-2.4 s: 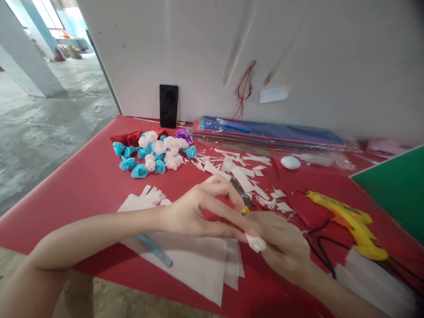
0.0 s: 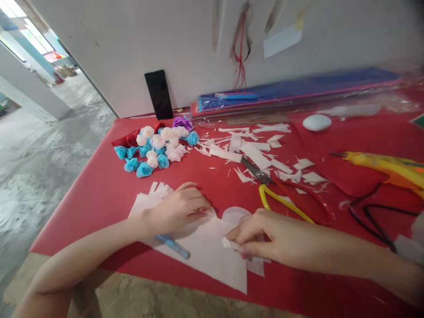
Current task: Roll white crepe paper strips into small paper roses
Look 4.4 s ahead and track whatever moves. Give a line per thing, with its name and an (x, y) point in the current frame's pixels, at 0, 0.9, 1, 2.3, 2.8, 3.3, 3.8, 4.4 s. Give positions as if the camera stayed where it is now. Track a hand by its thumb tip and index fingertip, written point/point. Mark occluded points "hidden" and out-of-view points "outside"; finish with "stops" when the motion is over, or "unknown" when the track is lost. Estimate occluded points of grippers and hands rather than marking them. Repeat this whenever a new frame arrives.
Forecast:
small white paper rose: (229, 243) (232, 202) (236, 197) (283, 215) (278, 227) (268, 245) (266, 251) (264, 264)
white crepe paper petal: hidden (213, 204) (214, 205) (260, 198) (264, 204) (262, 212) hidden hidden
left hand: (208, 212)/(211, 214) (206, 193)/(205, 187) (207, 194)/(207, 190) (248, 192)/(261, 219) (245, 188)/(245, 212) (263, 222)/(260, 257) (257, 230)/(247, 262) (264, 253)/(241, 276)
right hand: (239, 249)/(250, 266) (233, 212)/(233, 227) (236, 208)/(236, 223) (263, 212)/(242, 222) (261, 221)/(252, 241) (250, 235)/(241, 255) (249, 243)/(254, 270) (245, 256)/(248, 284)

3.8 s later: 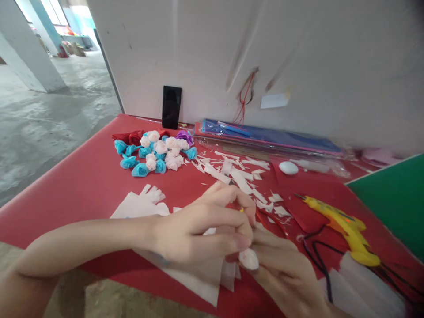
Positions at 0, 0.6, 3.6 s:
small white paper rose: (249, 259) (246, 270) (270, 224)
left hand: (248, 239)/(235, 265) (250, 258)/(230, 275) unknown
right hand: (237, 250)/(236, 276) (232, 261)/(230, 287) (250, 231)/(244, 243)

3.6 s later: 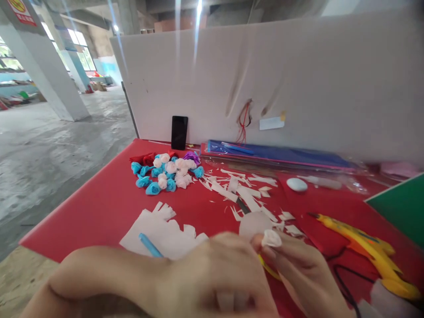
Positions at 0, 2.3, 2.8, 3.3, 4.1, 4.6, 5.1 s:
small white paper rose: (272, 238) hidden hidden (276, 235) (275, 246) (268, 241) (268, 235)
white crepe paper petal: (254, 226) hidden hidden (258, 225) (248, 212) (263, 231) (258, 228)

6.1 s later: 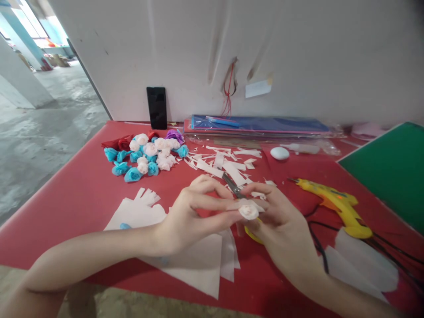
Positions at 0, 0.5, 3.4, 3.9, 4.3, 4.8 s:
small white paper rose: (248, 211) (248, 207) (254, 209) (253, 205) (245, 194) (242, 197)
white crepe paper petal: (250, 204) (251, 202) (250, 223) (249, 219) (243, 211) (247, 205)
left hand: (244, 212)/(255, 220) (241, 210)/(251, 218) (244, 223)/(249, 222) (243, 219)/(248, 217) (241, 211)/(248, 208) (239, 207)/(245, 210)
right hand: (232, 208)/(243, 196) (236, 210)/(238, 211) unknown

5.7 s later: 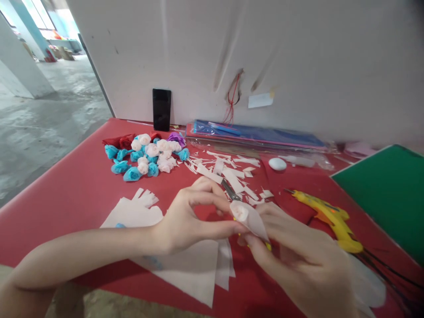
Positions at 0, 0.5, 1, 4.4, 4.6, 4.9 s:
small white paper rose: (240, 213) (240, 212) (246, 211) (241, 224) (241, 225) (243, 233)
white crepe paper petal: (252, 221) (252, 219) (259, 218) (254, 229) (254, 231) (256, 238)
left hand: (247, 227)/(241, 224) (246, 227)/(247, 225) (251, 226)/(253, 200) (215, 210)/(218, 211) (220, 205)/(221, 214) (233, 214)/(233, 211)
right hand: (247, 223)/(251, 247) (242, 222)/(231, 226) (253, 220)/(257, 254) (244, 238)/(259, 283) (240, 237)/(257, 282) (240, 244)/(257, 285)

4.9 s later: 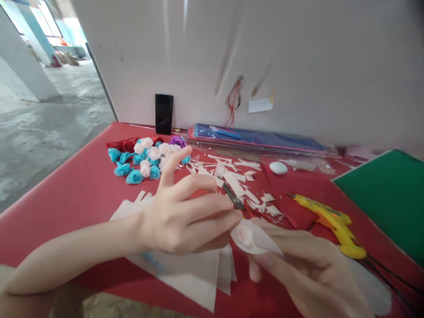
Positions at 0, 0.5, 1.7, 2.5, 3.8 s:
small white paper rose: (244, 236) (246, 239) (240, 225) (240, 223) (241, 241)
white crepe paper petal: (257, 240) (260, 242) (257, 231) (254, 225) (250, 244)
left hand: (234, 217)/(234, 214) (238, 224)/(247, 227) (247, 241)/(245, 235) (252, 234)/(245, 235) (256, 248)/(232, 248)
right hand: (242, 246)/(259, 288) (242, 245)/(255, 283) (254, 235)/(257, 266) (247, 231)/(251, 266) (263, 254)/(248, 257)

